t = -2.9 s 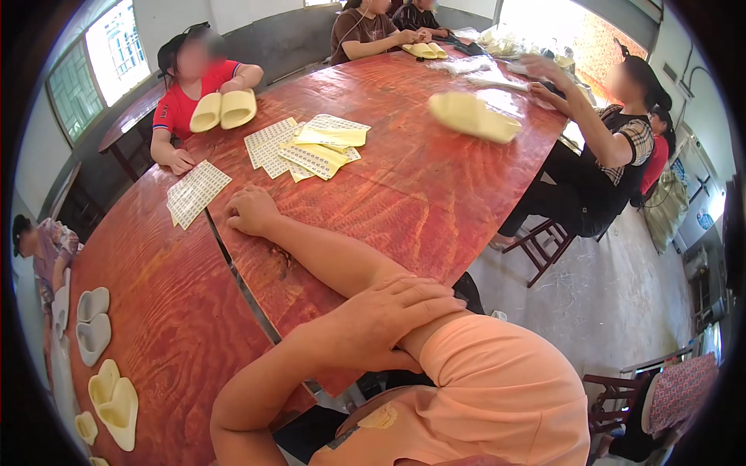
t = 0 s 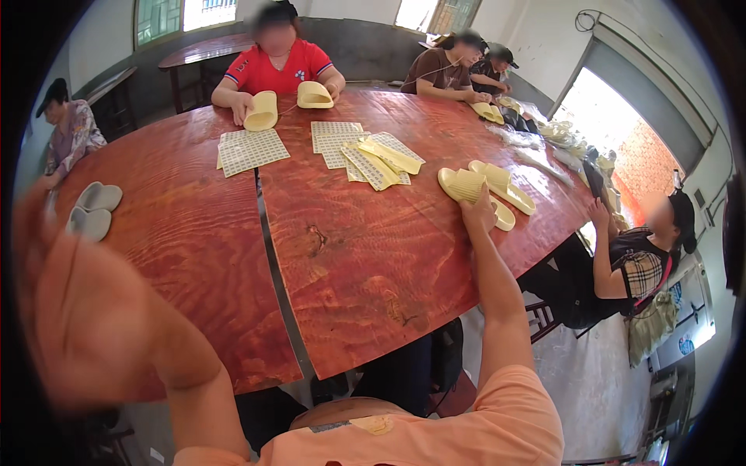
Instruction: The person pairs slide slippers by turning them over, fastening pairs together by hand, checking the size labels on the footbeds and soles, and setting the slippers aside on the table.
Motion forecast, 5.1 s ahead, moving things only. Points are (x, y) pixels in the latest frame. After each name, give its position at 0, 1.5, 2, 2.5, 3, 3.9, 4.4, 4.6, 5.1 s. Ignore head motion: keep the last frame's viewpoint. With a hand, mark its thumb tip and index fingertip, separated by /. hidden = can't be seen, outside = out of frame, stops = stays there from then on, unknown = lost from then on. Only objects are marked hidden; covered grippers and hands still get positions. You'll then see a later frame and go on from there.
yellow slide slipper with size sticker: (504, 186) (245, 86) (263, 89) (274, 78) (279, 76) (277, 76) (274, 74) (263, 78) (200, 60)
yellow slide slipper: (473, 196) (344, 88) (353, 79) (357, 80) (362, 79) (358, 79) (358, 76) (354, 71) (201, 158)
right hand: (459, 203)/(488, 182) (401, 85)/(372, 72) (406, 88)/(375, 69) (392, 84)/(357, 70) (393, 81)/(361, 68) (391, 82)/(361, 67) (394, 81)/(362, 66) (400, 81)/(371, 64) (289, 219)/(279, 146)

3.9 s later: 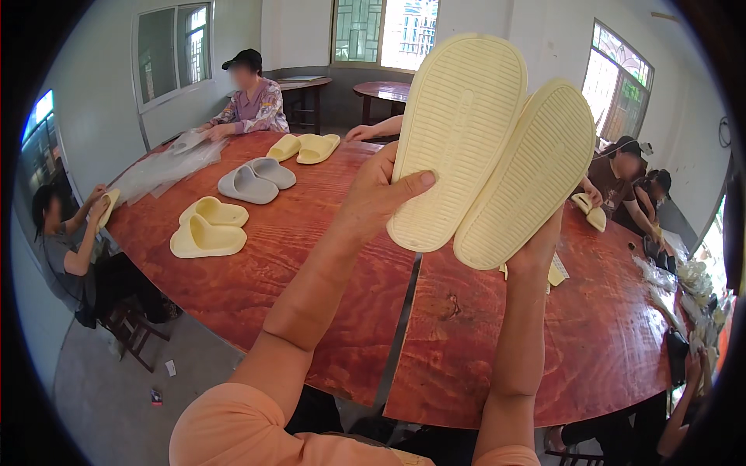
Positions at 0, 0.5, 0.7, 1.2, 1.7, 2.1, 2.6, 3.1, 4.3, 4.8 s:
yellow slide slipper with size sticker: (456, 141) (453, 138) (443, 138) (389, 99) (381, 166) (341, 186) (333, 192) (344, 217) (476, 124) (555, 134)
yellow slide slipper: (527, 174) (528, 171) (526, 166) (392, 197) (353, 230) (331, 295) (323, 313) (323, 322) (325, 280) (499, 225)
left hand: (433, 172)/(434, 145) (422, 156)/(428, 145) (400, 138)/(421, 138) (403, 152)/(412, 133) (386, 170)/(421, 165) (336, 163)/(360, 163) (311, 137)/(344, 168) (337, 138)/(377, 200) (453, 209)/(450, 195) (440, 257)/(457, 239)
right hand: (554, 185)/(531, 163) (556, 185)/(532, 162) (561, 188)/(541, 164) (445, 276)/(455, 216) (361, 292)/(377, 271) (350, 333)/(349, 297) (414, 238)/(427, 190) (410, 234)/(445, 168) (510, 188)/(522, 164) (570, 191)/(576, 181)

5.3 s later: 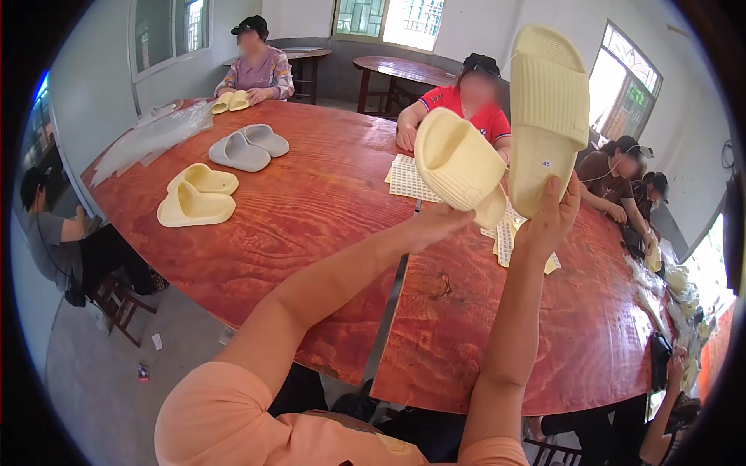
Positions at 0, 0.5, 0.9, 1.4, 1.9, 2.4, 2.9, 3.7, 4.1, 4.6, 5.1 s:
yellow slide slipper with size sticker: (547, 120) (523, 120) (503, 114) (519, 105) (525, 99) (522, 104) (526, 110) stops
yellow slide slipper: (462, 165) (434, 126) (429, 108) (433, 97) (425, 93) (423, 94) (427, 100) (421, 98) stops
left hand: (481, 222)/(478, 206) (418, 133)/(433, 135) (421, 127)/(423, 114) (436, 144)/(430, 111) (440, 141)/(425, 98) (434, 143)/(423, 99) (434, 145)/(427, 103) (425, 144)/(417, 98) stops
right hand: (558, 177)/(566, 168) (533, 173)/(542, 163) (508, 169)/(517, 156) (523, 168)/(530, 152) (523, 167)/(538, 150) (514, 167)/(523, 152) (517, 165)/(520, 151) (510, 168)/(516, 152) (514, 172)/(519, 152) (509, 177)/(518, 154) (506, 176)/(517, 154)

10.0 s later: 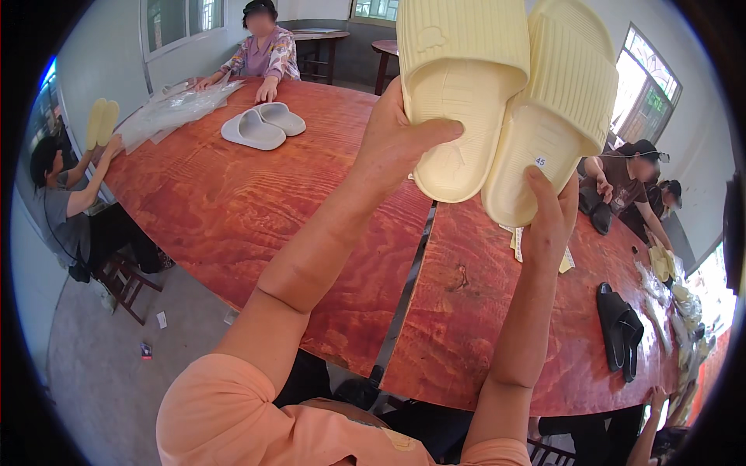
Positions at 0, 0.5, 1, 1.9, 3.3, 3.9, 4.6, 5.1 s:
yellow slide slipper with size sticker: (556, 108) (555, 109) (554, 108) (550, 106) (267, 159) stops
yellow slide slipper: (462, 83) (460, 82) (459, 83) (458, 82) (227, 158) stops
black slide slipper: (611, 327) (611, 327) (611, 327) (611, 327) (611, 327) (614, 323) (596, 301) (537, 261)
black slide slipper: (632, 340) (632, 340) (632, 340) (632, 340) (632, 340) (632, 340) (614, 325) hidden
left hand: (463, 127)/(448, 77) (460, 126)/(448, 78) (460, 123)/(446, 77) (462, 123)/(451, 78) (417, 230)/(421, 208) (417, 239)/(421, 223) (418, 228)/(421, 207) (414, 224)/(421, 200)
right hand: (535, 168)/(544, 148) (536, 168)/(543, 147) (535, 168)/(542, 148) (534, 168)/(540, 146) (505, 277)/(522, 250) (595, 322)/(614, 323) (554, 293)/(566, 304) (458, 266)/(465, 234)

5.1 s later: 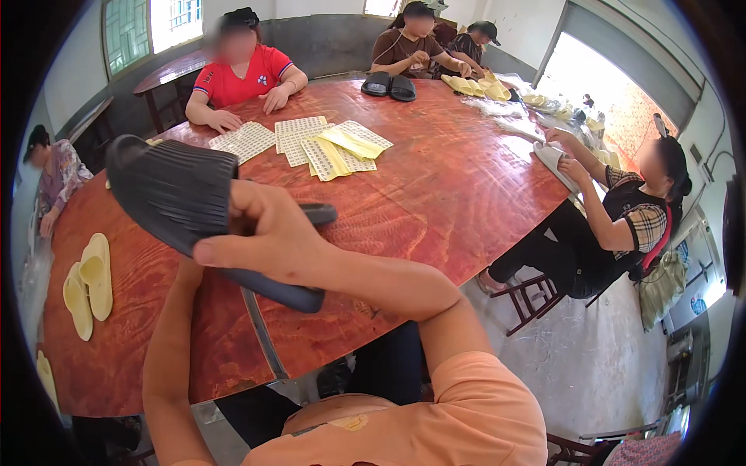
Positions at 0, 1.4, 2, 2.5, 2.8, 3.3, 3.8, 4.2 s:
black slide slipper: (198, 216) (178, 215) (223, 193) (225, 187) (221, 156) stops
black slide slipper: (312, 214) hidden (166, 228) (182, 234) (142, 214) (152, 197) (164, 192) (161, 190)
left hand: (216, 230)/(211, 205) (200, 214)/(206, 203) (147, 209)/(158, 198) (185, 215)/(178, 201) (158, 205)/(134, 189) (198, 218)/(157, 186) (211, 234)/(164, 187) (204, 229)/(164, 187)
right hand: (200, 257)/(193, 226) (249, 158)/(222, 174) (269, 163)/(251, 169) (263, 187)/(254, 176) (264, 184)/(258, 164) (253, 204)/(243, 181) stops

